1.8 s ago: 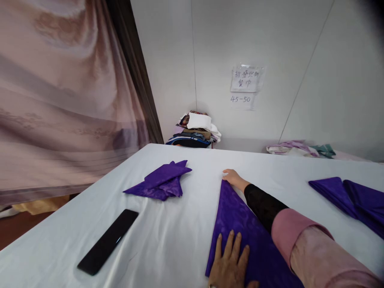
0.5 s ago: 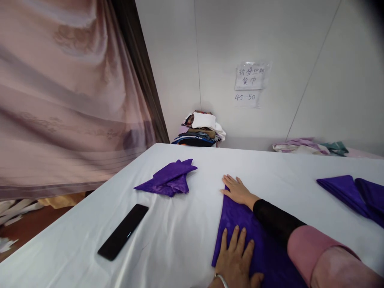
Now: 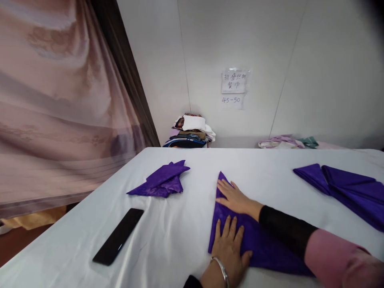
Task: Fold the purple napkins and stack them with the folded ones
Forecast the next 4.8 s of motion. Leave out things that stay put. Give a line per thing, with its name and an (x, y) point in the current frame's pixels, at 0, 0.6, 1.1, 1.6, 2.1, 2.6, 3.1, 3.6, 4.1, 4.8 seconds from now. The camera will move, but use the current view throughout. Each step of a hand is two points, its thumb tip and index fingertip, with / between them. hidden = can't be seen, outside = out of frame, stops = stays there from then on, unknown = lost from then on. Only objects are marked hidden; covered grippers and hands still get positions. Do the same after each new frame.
purple cloth napkin: (249, 234) (248, 220) (252, 225) (252, 224) (247, 220) (251, 225) (251, 225) (253, 230) stops
left hand: (248, 251)/(245, 226) (249, 246)/(243, 223) (250, 245)/(243, 223) (257, 257)/(258, 245) (247, 247)/(256, 245) (249, 261)/(259, 249) (232, 246)/(244, 236) (234, 255)/(246, 244) (234, 257)/(247, 243) (243, 253)/(245, 233)
right hand: (218, 200)/(216, 186) (264, 262)/(258, 228) (337, 281)/(323, 246) (343, 287)/(322, 266) (333, 274)/(315, 265) (335, 283)/(317, 268) (332, 275)/(318, 264) (340, 278)/(319, 256) outside/(246, 245) outside/(296, 252)

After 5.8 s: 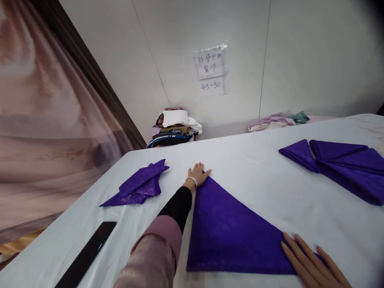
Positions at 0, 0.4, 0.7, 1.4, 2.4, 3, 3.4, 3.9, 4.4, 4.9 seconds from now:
purple cloth napkin: (228, 230) (234, 231) (227, 225) (224, 215) (222, 218) (223, 225) (228, 226) (227, 227) (227, 228) (231, 228)
left hand: (208, 169)/(204, 164) (218, 212)/(212, 191) (216, 212)/(211, 193) (213, 240)/(211, 216) (195, 245)/(196, 222) (192, 239)/(190, 217) (217, 200)/(207, 186) (211, 177)/(202, 169) (207, 166)/(202, 164) (223, 274)/(217, 232)

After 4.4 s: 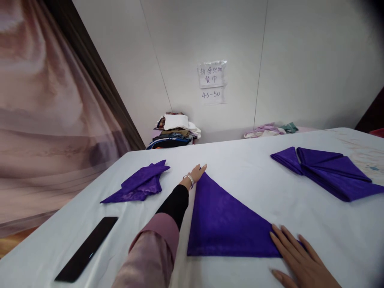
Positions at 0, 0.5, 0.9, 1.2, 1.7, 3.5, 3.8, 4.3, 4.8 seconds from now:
left hand: (206, 167)/(202, 165) (220, 260)/(216, 225) (188, 254)/(180, 225) outside/(206, 244) (226, 283)/(218, 239) (202, 248)/(209, 242) (197, 252)/(205, 245) (240, 283)/(238, 248) (236, 282)/(238, 249)

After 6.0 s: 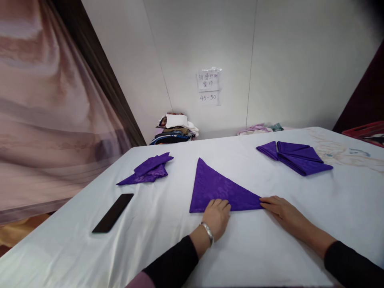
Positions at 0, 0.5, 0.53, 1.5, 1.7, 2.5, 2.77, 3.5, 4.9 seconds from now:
purple cloth napkin: (217, 189) (216, 189) (216, 189) (215, 196) (218, 190) (213, 190) (213, 190) (212, 191) (214, 189)
left hand: (228, 214)/(231, 207) (234, 208)/(237, 208) (234, 209)/(237, 208) (194, 222)/(200, 220) (193, 219)/(197, 214) (188, 210)/(188, 199) (188, 208)/(189, 199) (186, 210)/(192, 200) (214, 204)/(206, 189)
right hand: (267, 208)/(258, 204) (267, 213)/(257, 204) (266, 214)/(257, 205) (255, 195)/(251, 196) (234, 167)/(232, 168) (215, 167)/(212, 162) (214, 167)/(211, 161) (212, 166)/(214, 161) (204, 176)/(200, 168)

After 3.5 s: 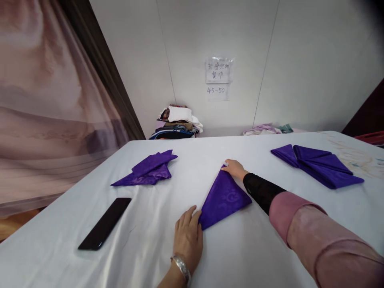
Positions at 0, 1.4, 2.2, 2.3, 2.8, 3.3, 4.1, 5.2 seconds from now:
purple cloth napkin: (224, 200) (227, 197) (227, 193) (228, 193) (228, 196) (229, 196) (260, 216) (253, 221)
left hand: (197, 225)/(203, 212) (230, 218)/(218, 197) stops
right hand: (222, 168)/(224, 162) (215, 180)/(209, 171) (226, 161)/(219, 158) (226, 157)/(219, 153) (224, 171)/(219, 170) (232, 171)/(231, 171) (295, 214)/(284, 204) (264, 230)/(260, 237)

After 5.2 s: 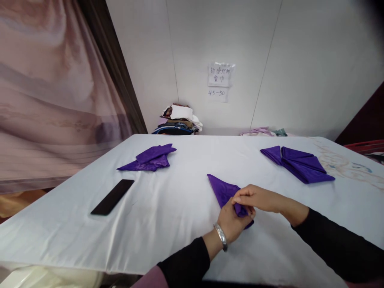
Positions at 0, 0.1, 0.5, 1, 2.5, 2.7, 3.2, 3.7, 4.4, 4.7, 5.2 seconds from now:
purple cloth napkin: (230, 198) (231, 199) (231, 203) (229, 201) (222, 195) (222, 195) (220, 194) (221, 194) (223, 192) (236, 162) (229, 197)
left hand: (252, 212)/(249, 207) (244, 206)/(247, 208) (231, 200)/(231, 195) (225, 186)/(225, 188) (213, 179)/(211, 174) (213, 179)/(211, 174) (212, 178)/(211, 173) (213, 177)/(210, 173) (218, 171)/(219, 165) (219, 169)/(228, 159) (204, 209)/(210, 205)
right hand: (235, 201)/(233, 208) (231, 198)/(228, 205) (240, 193)/(229, 184) (237, 190)/(230, 183) (230, 186)/(228, 180) (231, 188)/(229, 178) (237, 187)/(232, 176) (233, 186)/(230, 179) (232, 186)/(229, 178) (253, 172)/(249, 169) (246, 213)/(235, 202)

